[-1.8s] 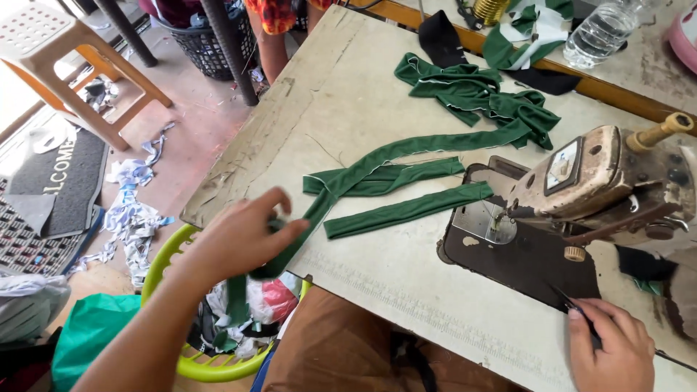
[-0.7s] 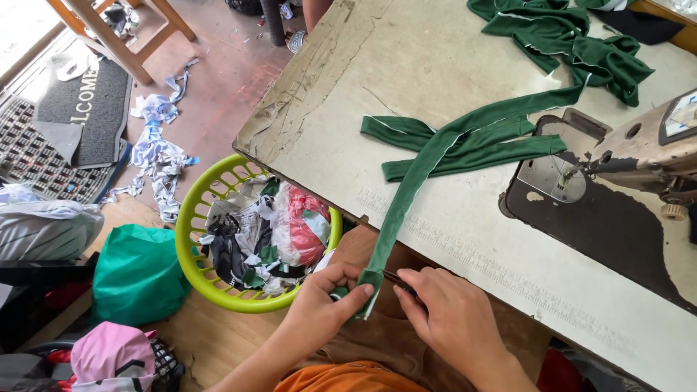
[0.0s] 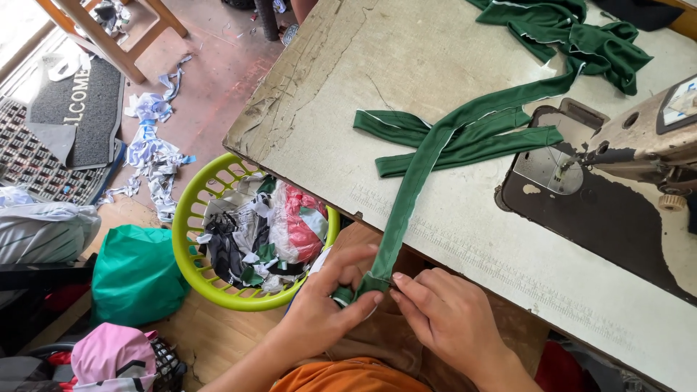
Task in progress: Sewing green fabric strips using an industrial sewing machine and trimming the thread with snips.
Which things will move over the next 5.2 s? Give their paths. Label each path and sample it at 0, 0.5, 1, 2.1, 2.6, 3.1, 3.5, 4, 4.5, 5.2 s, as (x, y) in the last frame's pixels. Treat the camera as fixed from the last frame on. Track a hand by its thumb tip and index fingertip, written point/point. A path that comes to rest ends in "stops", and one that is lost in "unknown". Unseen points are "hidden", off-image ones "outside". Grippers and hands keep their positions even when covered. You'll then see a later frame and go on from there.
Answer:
blue thread snips: (394, 285) (417, 283) (407, 281) (623, 280) (623, 280) (623, 280) hidden hidden hidden hidden
green fabric strip: (346, 295) (366, 288) (367, 283) (474, 325) (371, 202) (381, 132) (439, 181) (428, 153) (425, 154) (420, 157)
left hand: (376, 296)/(373, 249) (390, 291)/(402, 270) (395, 285)/(397, 279) (486, 305)/(482, 303) (270, 42)/(275, 40) outside (554, 237)/(553, 221) (569, 174)/(583, 170) (562, 173)/(568, 164) (549, 179)/(540, 184)
right hand: (398, 295)/(396, 276) (410, 289)/(415, 270) (412, 291)/(412, 274) (450, 349)/(441, 362) (519, 373)/(494, 363) (535, 257)/(528, 262) (578, 232)/(577, 215) (576, 211)/(582, 196) (559, 208)/(570, 191) (562, 205)/(569, 188)

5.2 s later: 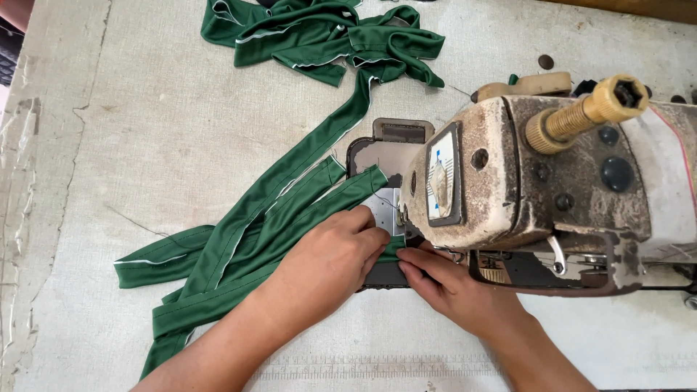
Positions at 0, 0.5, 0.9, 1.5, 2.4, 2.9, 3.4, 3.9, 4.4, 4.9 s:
green fabric strip: (207, 306) (203, 313) (217, 310) (229, 310) (232, 311) (230, 313) (229, 314) (230, 316) (227, 318) (224, 319)
left hand: (379, 246)/(374, 253) (375, 256)/(387, 247) (391, 260)/(383, 263) (394, 260)/(394, 260) (396, 256)/(388, 258) (391, 256)/(387, 256) (391, 248)/(387, 255) (391, 245)/(385, 251) (388, 245)/(382, 252) (390, 247)/(383, 256)
right hand: (405, 268)/(403, 247) (405, 262)/(407, 248) (482, 228)/(419, 228) (422, 252)/(434, 226) (426, 246)/(419, 224) (422, 244)/(422, 223) (421, 243)/(423, 222) (418, 235)/(427, 225) (421, 236)/(431, 229) (419, 233)/(431, 230)

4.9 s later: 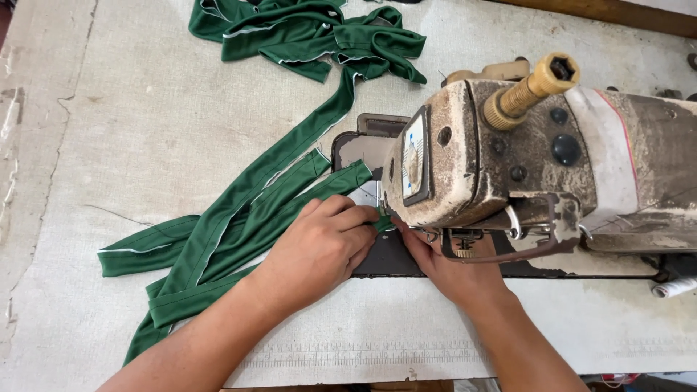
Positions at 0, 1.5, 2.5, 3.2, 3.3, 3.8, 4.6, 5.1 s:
green fabric strip: (207, 295) (198, 312) hidden hidden hidden hidden (375, 236) (201, 308)
left hand: (373, 234)/(366, 243) (368, 218)/(373, 218) (306, 246)/(302, 203) (326, 266)/(347, 293) (383, 245)/(387, 250) outside (373, 194)/(375, 177) (382, 201)/(373, 203)
right hand: (401, 220)/(413, 218) (630, 286)/(660, 262) (634, 289)/(668, 261) (641, 294)/(676, 268) (640, 295)/(678, 269) (548, 334)/(546, 297) (432, 249)/(421, 245) (444, 244)/(423, 243)

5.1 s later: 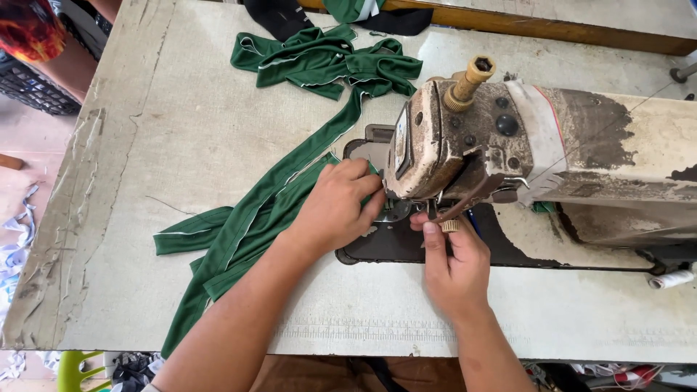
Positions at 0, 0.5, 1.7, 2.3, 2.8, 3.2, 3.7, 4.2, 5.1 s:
blue thread snips: (473, 222) (473, 222) (477, 250) (397, 315) (396, 304) (482, 273) hidden hidden hidden
green fabric strip: (234, 274) (297, 246) (297, 246) (297, 246) (297, 246) (297, 246) (236, 279) (243, 267) (243, 267)
left hand: (385, 193)/(377, 196) (396, 305)/(380, 307) (388, 295)/(383, 293) (355, 308)/(359, 305) (354, 312)/(358, 309) (323, 262)/(336, 266) (370, 187)/(369, 190) (375, 199)/(374, 201) (365, 210)/(372, 209)
right hand: (435, 222)/(418, 223) (412, 242)/(402, 210) (491, 262)/(486, 241) (390, 321)/(393, 294) (391, 309)/(387, 289) (464, 277)/(470, 244) (444, 253)/(445, 233) (390, 193)/(405, 196) (406, 210)/(401, 201)

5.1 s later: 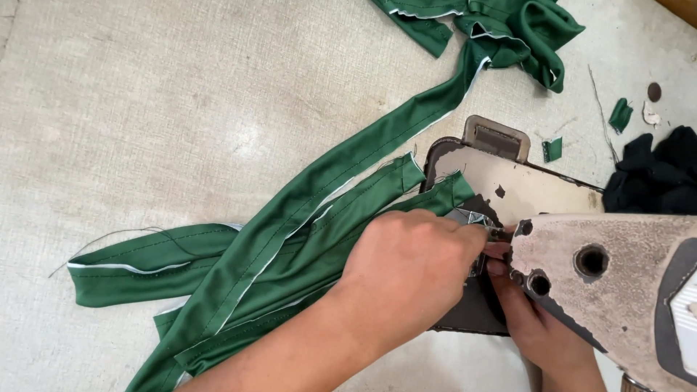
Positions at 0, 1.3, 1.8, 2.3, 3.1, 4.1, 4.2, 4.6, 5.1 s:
left hand: (442, 258)/(457, 262) (447, 256)/(455, 264) (448, 257)/(454, 265) (447, 257)/(452, 269) (482, 249)/(478, 248) (478, 249)/(480, 237) (478, 249)/(481, 237) (481, 253)/(486, 243) (481, 254)/(476, 255)
right hand: (497, 267)/(487, 247) (494, 271)/(500, 238) (498, 273)/(503, 245) (490, 264)/(504, 236) (509, 285)/(514, 267) (478, 230)/(480, 217) (477, 229)/(478, 216) (499, 251)/(500, 233) (501, 271)/(497, 253)

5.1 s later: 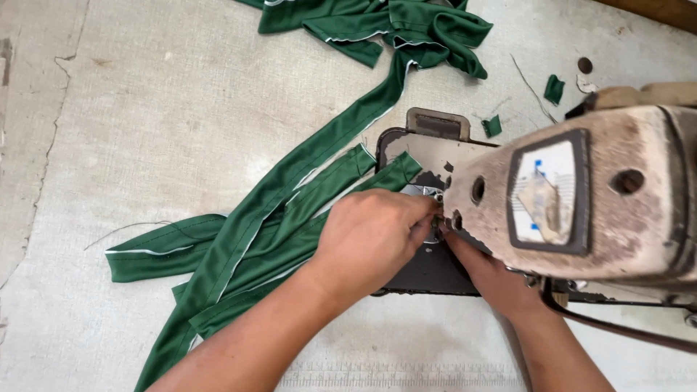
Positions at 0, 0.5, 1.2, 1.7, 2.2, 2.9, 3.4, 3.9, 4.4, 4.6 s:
green fabric strip: (245, 301) (245, 301) (245, 301) (245, 301) (245, 301) (238, 311) (227, 318) (235, 320) (259, 269) (255, 266)
left hand: (424, 219)/(422, 221) (409, 221)/(408, 237) (408, 223)/(409, 238) (409, 224)/(411, 239) (411, 220)/(409, 230) (426, 233)/(422, 227) (403, 251)/(393, 250) (415, 248)/(418, 227) (407, 215)/(418, 203) (405, 216)/(407, 210)
right hand: (466, 243)/(457, 226) (458, 242)/(452, 225) (453, 240)/(451, 216) (459, 240)/(453, 225) (449, 234)/(443, 219) (631, 252)/(673, 173) (593, 261)/(608, 251) (517, 234)/(527, 259) (452, 172)/(461, 177) (449, 178)/(459, 177)

